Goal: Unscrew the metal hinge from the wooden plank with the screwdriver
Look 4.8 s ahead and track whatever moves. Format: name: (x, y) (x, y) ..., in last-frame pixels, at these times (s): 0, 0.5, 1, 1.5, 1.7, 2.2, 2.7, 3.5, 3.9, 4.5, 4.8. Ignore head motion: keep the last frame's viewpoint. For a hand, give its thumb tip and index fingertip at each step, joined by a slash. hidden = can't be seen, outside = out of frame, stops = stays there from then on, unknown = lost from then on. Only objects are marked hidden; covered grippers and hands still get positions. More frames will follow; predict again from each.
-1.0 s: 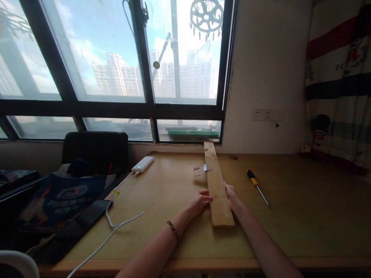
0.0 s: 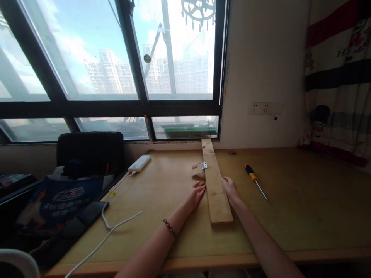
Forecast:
black and yellow screwdriver: (254, 178) (249, 172) (241, 155) (217, 149) (216, 150) (215, 151) (214, 150) (210, 150) stops
left hand: (205, 187)/(201, 181) (193, 171)/(191, 169) (202, 166)/(202, 164) (203, 165)/(203, 165) (203, 165)/(203, 165) (203, 166)/(203, 166) (203, 166)/(203, 165) (203, 165)/(203, 165) (202, 165)/(203, 166) (201, 166)/(201, 167) (202, 166)/(203, 170)
right hand: (221, 177)/(220, 179) (246, 171)/(251, 169) (239, 149)/(243, 153) (218, 144)/(223, 145) (217, 145)/(221, 146) (215, 146)/(220, 146) (215, 145)/(221, 145) (210, 150)/(216, 145) stops

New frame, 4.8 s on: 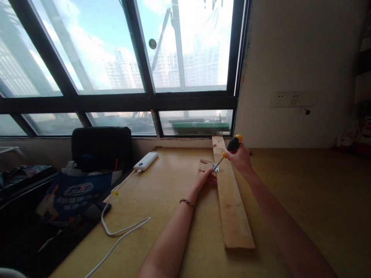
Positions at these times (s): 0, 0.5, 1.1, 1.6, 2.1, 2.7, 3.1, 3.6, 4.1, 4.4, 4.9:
black and yellow screwdriver: (225, 154) (225, 154) (225, 154) (227, 153) (227, 153) (269, 179) (268, 181) (268, 181) (269, 183) stops
right hand: (225, 149)/(233, 146) (222, 150)/(232, 145) (220, 151)/(227, 152) (222, 151)/(229, 151) (223, 150)/(229, 151) (262, 169)/(263, 175) (266, 180)/(268, 178) (264, 180)/(270, 180) (233, 174)/(236, 161) (214, 176)/(216, 156) (213, 174)/(215, 161)

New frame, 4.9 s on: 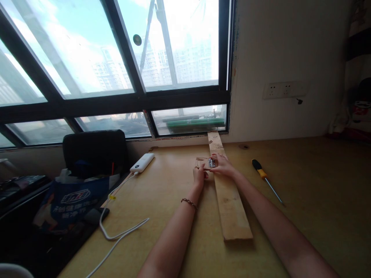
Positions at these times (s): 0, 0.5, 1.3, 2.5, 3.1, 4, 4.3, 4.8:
left hand: (204, 164)/(205, 168) (209, 168)/(210, 166) (210, 167)/(210, 166) unknown

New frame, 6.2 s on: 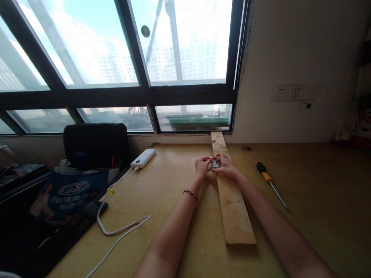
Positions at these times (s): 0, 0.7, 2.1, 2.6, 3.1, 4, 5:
small dark screws: hidden hidden hidden hidden hidden (189, 165) (175, 174)
left hand: (213, 158)/(212, 158) (214, 160)/(213, 160) (215, 158)/(216, 156) (214, 160)/(213, 160) (214, 160)/(213, 162) (192, 166)/(190, 168) (175, 171)/(172, 169)

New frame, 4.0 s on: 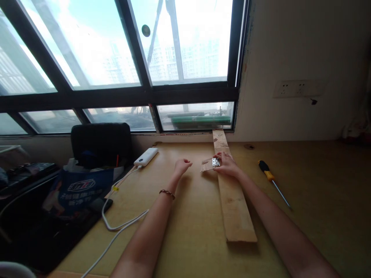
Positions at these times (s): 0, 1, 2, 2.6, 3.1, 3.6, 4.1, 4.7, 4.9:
small thin wood piece: (207, 164) (207, 164) (207, 164) (206, 164) (158, 170) (160, 170) (171, 169) stops
small dark screws: (191, 164) (176, 172) hidden (185, 167) stops
left hand: (193, 164)/(191, 166) (176, 169)/(173, 167) (175, 167)/(172, 168) (203, 166)/(202, 165) (151, 167)/(151, 167) (174, 172)/(177, 169) (184, 173)/(187, 171) stops

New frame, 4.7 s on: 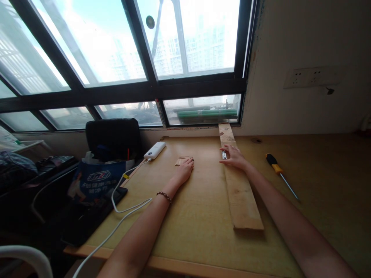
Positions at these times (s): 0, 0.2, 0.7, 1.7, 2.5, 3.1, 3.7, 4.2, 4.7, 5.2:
black and yellow screwdriver: (278, 170) (278, 170) (269, 159) (248, 133) (238, 136) (234, 137) (236, 136) stops
left hand: (193, 165)/(196, 163) (193, 166)/(196, 163) (196, 165)/(199, 161) (226, 154)/(227, 155) (226, 155)/(227, 155) (226, 155)/(226, 155) (226, 155)/(226, 155) (225, 155)/(226, 155) (225, 155)/(226, 155) (226, 154)/(228, 161)
right hand: (220, 162)/(222, 148) (221, 162)/(222, 148) (257, 159)/(259, 155) (245, 126)/(247, 127) (234, 130)/(239, 130) (226, 134)/(231, 134) (230, 132)/(238, 131) (228, 133)/(236, 133) (234, 136)/(237, 134) (233, 137)/(236, 136)

